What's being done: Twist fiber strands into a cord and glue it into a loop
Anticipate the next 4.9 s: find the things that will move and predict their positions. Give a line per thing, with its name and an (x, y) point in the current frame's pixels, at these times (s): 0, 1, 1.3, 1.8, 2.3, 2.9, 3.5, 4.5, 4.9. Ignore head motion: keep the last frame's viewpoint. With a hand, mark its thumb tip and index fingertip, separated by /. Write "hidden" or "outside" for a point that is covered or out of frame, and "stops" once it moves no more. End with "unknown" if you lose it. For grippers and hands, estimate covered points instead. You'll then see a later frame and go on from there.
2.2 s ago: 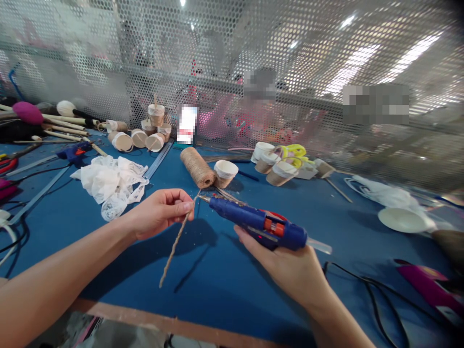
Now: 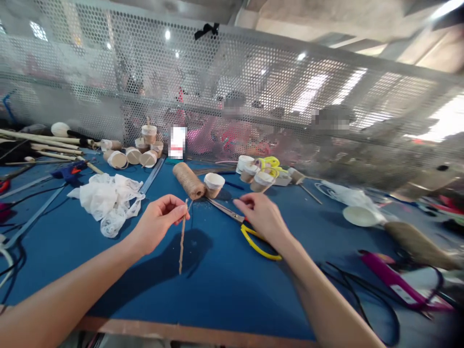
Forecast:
twine-wrapped cord: (182, 240) (200, 232) (204, 245) (198, 221) (210, 247) (211, 255) (209, 256) (209, 252) (209, 257)
left hand: (189, 204)/(184, 212) (190, 209)/(187, 212) (191, 210)/(188, 213) (193, 214)/(191, 216) (193, 215)/(191, 217) (194, 216)/(190, 217) (197, 218)/(191, 222) stops
right hand: (235, 201)/(237, 206) (197, 224)/(198, 231) (197, 226)/(196, 232) (195, 223)/(198, 228) (197, 225)/(200, 230) (198, 226)/(198, 234) (193, 227)/(200, 230) (198, 225)/(199, 239) (198, 225)/(196, 237)

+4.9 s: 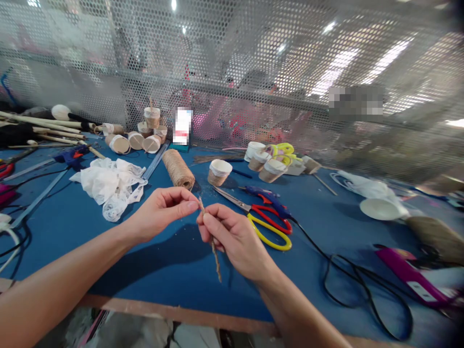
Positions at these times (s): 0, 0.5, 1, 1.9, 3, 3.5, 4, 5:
twine-wrapped cord: (213, 246) (213, 250) (207, 211) (216, 249) (218, 249) (215, 247) (204, 207) (213, 246)
right hand: (203, 213)/(200, 225) (202, 212)/(199, 227) (204, 214)/(205, 224) (203, 214)/(198, 227) (204, 214)/(205, 227) (204, 212)/(200, 227) (206, 211)/(207, 218) (202, 214)/(202, 225)

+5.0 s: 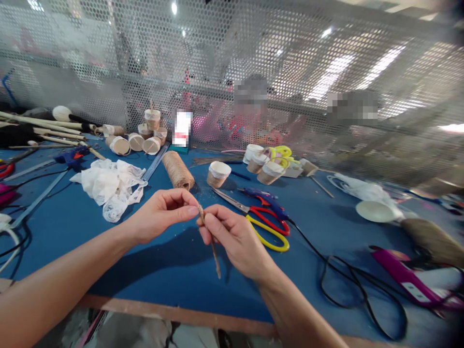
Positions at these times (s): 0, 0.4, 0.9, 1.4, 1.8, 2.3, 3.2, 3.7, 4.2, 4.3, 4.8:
twine-wrapped cord: (212, 246) (216, 245) (217, 246) (212, 245) (210, 243) (212, 246) (203, 251) (204, 250) (200, 244) (199, 241) (197, 236)
left hand: (200, 209)/(197, 213) (201, 207)/(195, 212) (201, 211)/(195, 211) (204, 214)/(200, 215) (203, 209)/(197, 211) (201, 211)/(196, 212) (201, 211)/(196, 213) (200, 205)/(190, 205) (194, 205)/(195, 207) (195, 206)/(196, 207) (199, 204)/(195, 203)
right hand: (202, 215)/(201, 225) (202, 216)/(203, 223) (204, 214)/(202, 224) (203, 215)/(201, 230) (198, 215)/(202, 224) (199, 216)/(203, 229) (196, 216)/(200, 223) (197, 213)/(201, 223) (194, 213)/(197, 223) (194, 213)/(196, 223) (192, 214)/(188, 217)

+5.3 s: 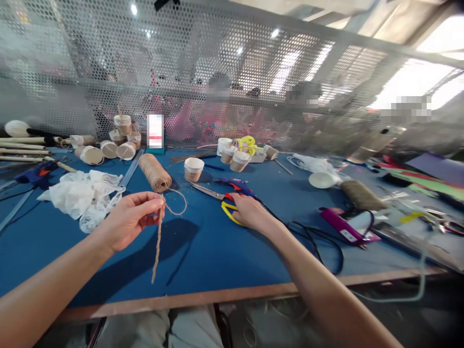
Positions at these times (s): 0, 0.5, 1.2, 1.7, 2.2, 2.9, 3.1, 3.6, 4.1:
twine-wrapped cord: (158, 242) (158, 238) (148, 199) (157, 203) (154, 210) (146, 203) (147, 201) (139, 229) (154, 239)
red and yellow scissors: (223, 198) (220, 205) (202, 255) (182, 237) (179, 235) (175, 235) (175, 235) (206, 203) (208, 213)
left hand: (165, 200)/(163, 205) (160, 199)/(158, 202) (158, 178)/(156, 178) (162, 191)/(160, 191) (161, 193)/(159, 195) (155, 194)/(159, 194) (156, 196)/(160, 194) (160, 193)/(157, 199) (176, 204)/(172, 211)
right hand: (237, 213)/(230, 200) (219, 214)/(215, 219) (233, 260)/(188, 254) (193, 246)/(169, 232) (182, 240)/(166, 234) (181, 231)/(164, 235) (182, 226)/(166, 240) (207, 218)/(207, 202) (177, 210)/(181, 210)

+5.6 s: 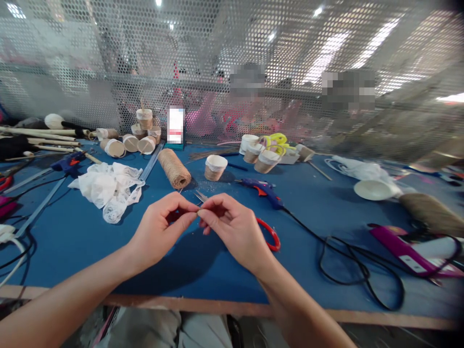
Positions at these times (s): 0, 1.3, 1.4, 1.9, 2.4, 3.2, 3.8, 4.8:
twine-wrapped cord: (196, 211) (196, 209) (197, 210) (196, 211) (196, 214) (184, 213) (196, 205) (197, 188)
left hand: (195, 213)/(197, 216) (195, 211)/(196, 215) (193, 212)/(192, 225) (193, 214)/(193, 220) (195, 216)/(195, 221) (195, 211)/(195, 217) (180, 205)/(184, 204) (190, 194)/(190, 199)
right hand: (198, 211)/(202, 212) (203, 206)/(203, 211) (206, 206)/(205, 209) (203, 205)/(203, 209) (205, 206)/(205, 213) (204, 203)/(204, 218) (219, 198)/(225, 216) (202, 187)/(204, 194)

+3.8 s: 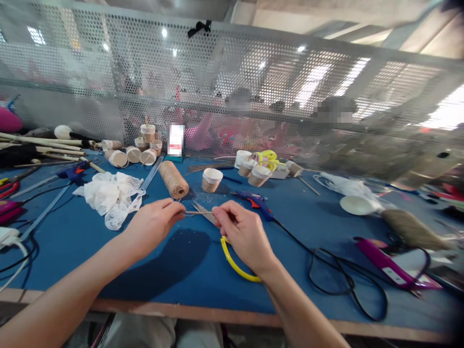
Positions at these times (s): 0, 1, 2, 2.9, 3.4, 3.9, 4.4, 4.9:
twine-wrapped cord: (193, 213) (194, 197) (197, 197) (206, 206) (213, 198) (209, 183) (206, 175) (214, 182)
left hand: (179, 213)/(182, 212) (188, 203)/(188, 207) (191, 201)/(194, 215) (179, 224)/(180, 240) (185, 220)/(188, 229) (189, 209)/(197, 219) (182, 192)/(182, 214) (193, 207)/(187, 224)
right hand: (213, 207)/(218, 224) (199, 197)/(201, 204) (201, 201)/(200, 210) (236, 222)/(231, 241) (255, 211)/(240, 239) (242, 197)/(229, 221) (236, 186)/(224, 210) (252, 190)/(233, 211)

